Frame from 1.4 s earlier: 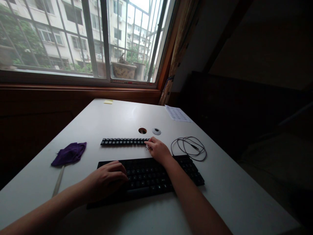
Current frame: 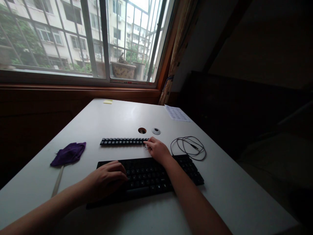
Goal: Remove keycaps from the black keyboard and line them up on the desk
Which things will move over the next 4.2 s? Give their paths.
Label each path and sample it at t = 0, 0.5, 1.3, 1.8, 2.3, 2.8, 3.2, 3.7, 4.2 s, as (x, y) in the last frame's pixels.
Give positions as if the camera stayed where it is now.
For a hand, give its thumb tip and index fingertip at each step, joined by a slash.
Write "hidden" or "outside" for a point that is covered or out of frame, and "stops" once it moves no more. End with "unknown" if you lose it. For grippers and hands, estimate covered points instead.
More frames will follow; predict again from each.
wire keycap puller: (148, 148) (148, 148) (146, 149) (146, 149) (146, 149) (141, 147) (141, 149) (141, 150) (144, 149)

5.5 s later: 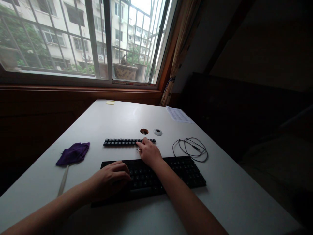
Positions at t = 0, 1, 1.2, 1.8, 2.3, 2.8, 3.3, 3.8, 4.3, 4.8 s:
wire keycap puller: (139, 151) (138, 151) (138, 151) (138, 151) (143, 148) (155, 146) (152, 146) (168, 143) (174, 149) (171, 156)
right hand: (141, 150)/(137, 143) (140, 150)/(134, 141) (140, 150)/(134, 141) (140, 151)/(134, 142) (144, 144)/(140, 138) (154, 145)/(149, 141) (153, 147)/(148, 142) (164, 135)/(164, 143) (171, 143)/(170, 155) (171, 143)/(169, 154)

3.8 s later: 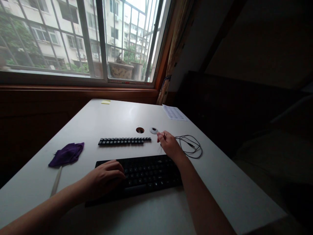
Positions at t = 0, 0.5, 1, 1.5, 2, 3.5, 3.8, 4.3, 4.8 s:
wire keycap puller: (162, 140) (168, 147) (166, 153) (165, 154) (165, 150) (163, 149) (163, 149) (160, 147) (162, 146)
right hand: (159, 133)/(159, 141) (165, 141)/(165, 152) (165, 140)/(164, 152) (164, 142)/(163, 153) (160, 143)/(160, 154) (155, 152)/(159, 156) (156, 150)/(158, 155) (156, 147)/(156, 152) (158, 145)/(158, 153)

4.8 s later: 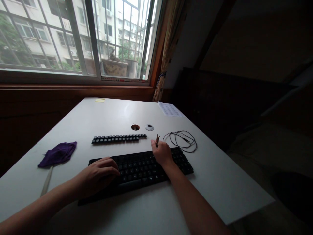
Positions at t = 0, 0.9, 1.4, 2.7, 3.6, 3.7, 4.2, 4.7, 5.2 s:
wire keycap puller: (157, 142) (158, 141) (163, 140) (136, 163) (135, 163) (135, 163) (136, 169) (137, 172) (145, 158)
wide black keycap: hidden hidden hidden (119, 169) (119, 170) (119, 170) (117, 177) (117, 172) (116, 164)
left hand: (115, 175)/(120, 177) (115, 175)/(120, 177) (115, 175)/(120, 178) (114, 173)/(120, 166) (113, 169)/(119, 168) (114, 169)/(119, 168) (114, 173)/(119, 175) (113, 169)/(117, 171) (112, 165)/(117, 164)
right hand: (152, 140)/(153, 149) (153, 140)/(153, 148) (158, 137)/(157, 147) (125, 171)/(123, 166) (128, 172)/(124, 167) (127, 173)/(123, 169) (128, 182)/(123, 175) (128, 187)/(122, 181) (136, 158)/(136, 163)

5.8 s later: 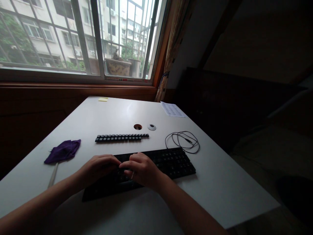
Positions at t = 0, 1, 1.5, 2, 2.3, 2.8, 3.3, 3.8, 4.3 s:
wire keycap puller: (132, 174) (133, 172) (130, 174) (132, 171) (150, 150) (160, 142) (150, 141) (150, 141) (153, 140)
wide black keycap: (120, 166) (121, 162) (121, 164) (122, 162) (140, 147) (152, 141) (145, 140) stops
left hand: (116, 167)/(120, 166) (115, 166)/(119, 161) (116, 168)/(119, 163) (116, 166)/(118, 163) (116, 168)/(121, 169) (117, 175)/(123, 176) (117, 174)/(123, 175) (117, 175)/(125, 174) (118, 177)/(129, 174)
right hand: (124, 171)/(121, 168) (126, 168)/(124, 160) (123, 170)/(124, 163) (125, 167)/(125, 162) (144, 149)/(144, 146) (155, 142)/(154, 141) (148, 141)/(147, 139) (149, 141)/(147, 139) (151, 140)/(148, 139)

